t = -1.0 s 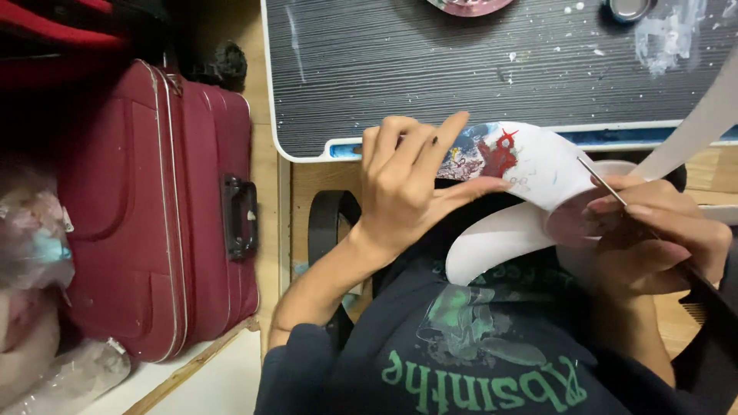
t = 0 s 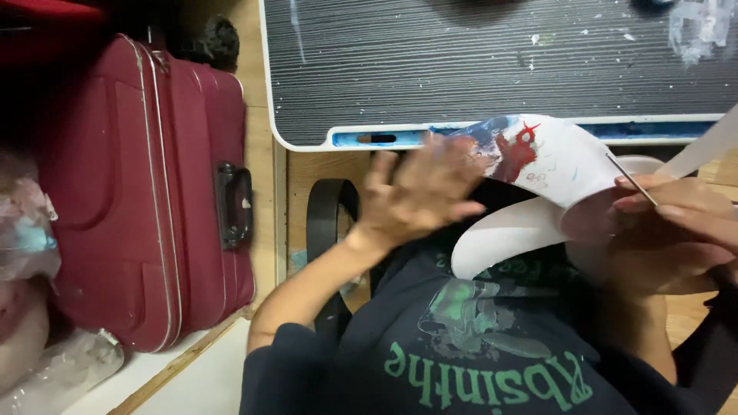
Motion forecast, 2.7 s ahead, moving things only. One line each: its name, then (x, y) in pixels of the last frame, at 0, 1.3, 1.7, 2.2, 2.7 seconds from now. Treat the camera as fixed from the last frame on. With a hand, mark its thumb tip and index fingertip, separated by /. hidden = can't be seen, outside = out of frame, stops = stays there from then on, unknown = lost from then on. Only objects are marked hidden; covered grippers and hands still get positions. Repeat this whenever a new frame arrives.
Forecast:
left hand: (489, 201)/(487, 162) (461, 209)/(472, 164) (468, 209)/(486, 172) (475, 212)/(481, 165) (489, 252)/(489, 230)

